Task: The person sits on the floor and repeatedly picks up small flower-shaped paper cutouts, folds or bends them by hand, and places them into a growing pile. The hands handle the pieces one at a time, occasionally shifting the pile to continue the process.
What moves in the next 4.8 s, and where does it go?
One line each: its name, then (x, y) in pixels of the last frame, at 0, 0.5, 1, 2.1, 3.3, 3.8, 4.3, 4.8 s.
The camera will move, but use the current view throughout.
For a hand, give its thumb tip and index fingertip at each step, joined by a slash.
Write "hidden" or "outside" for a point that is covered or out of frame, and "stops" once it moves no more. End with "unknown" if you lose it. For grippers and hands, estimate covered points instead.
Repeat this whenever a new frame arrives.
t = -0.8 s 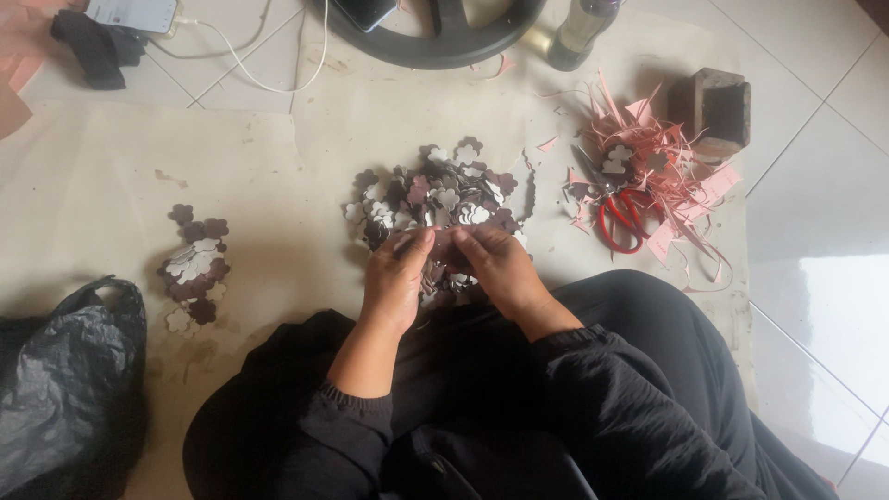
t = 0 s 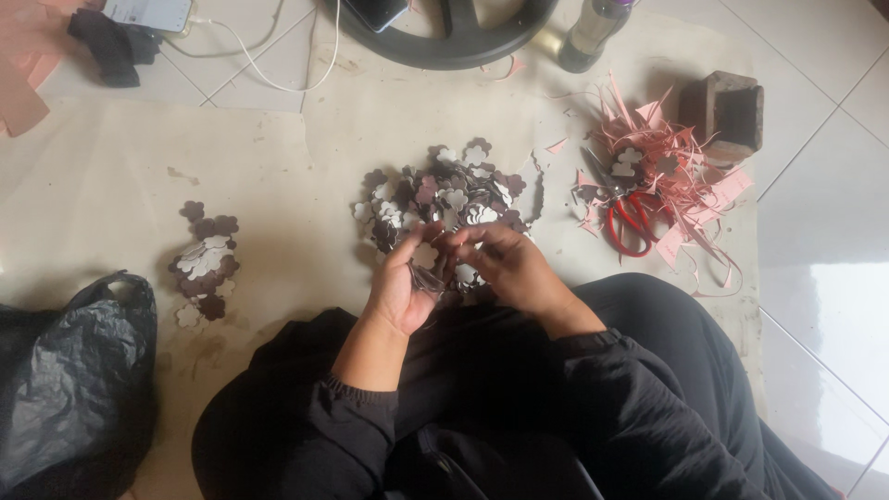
handful of brown and white flower cutouts: (429, 267) (446, 249) (458, 261) (432, 261) (443, 249) (440, 251) (428, 250) (432, 250)
left hand: (413, 225)/(436, 226) (438, 231)/(447, 233) (454, 245)/(454, 247) (409, 221)/(427, 224) (448, 247)/(449, 228) (450, 239)/(451, 238) (442, 233)/(444, 234) (442, 235)/(446, 232)
right hand: (465, 248)/(458, 238) (475, 237)/(464, 232) (480, 230)/(474, 231) (431, 283)/(443, 236) (467, 241)/(462, 213) (471, 231)/(466, 230) (477, 230)/(470, 230) (491, 218)/(486, 222)

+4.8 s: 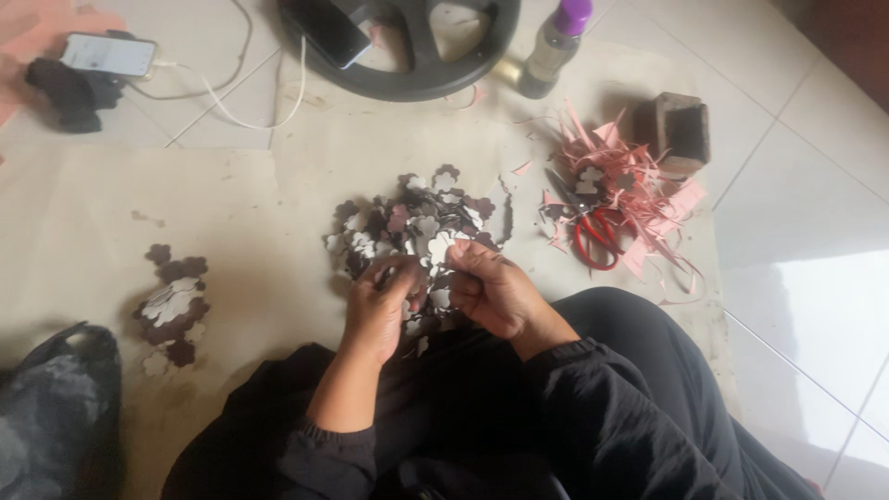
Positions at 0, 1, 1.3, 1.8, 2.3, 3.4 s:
handful of brown and white flower cutouts: (404, 283) (351, 275) (334, 272) (366, 272) (407, 302) (399, 308)
white flower-shaped cutout: (442, 247) (254, 260) (195, 264) (174, 302) stops
left hand: (413, 267)/(417, 264) (405, 278)/(406, 248) (322, 287)/(325, 265) (384, 259)/(384, 247) (409, 293)/(413, 279) (391, 274)/(403, 270)
right hand: (460, 249)/(456, 253) (341, 261)/(328, 253) (134, 294)/(139, 258) (421, 302)/(417, 291) (439, 299)/(433, 289) (444, 272)/(442, 275)

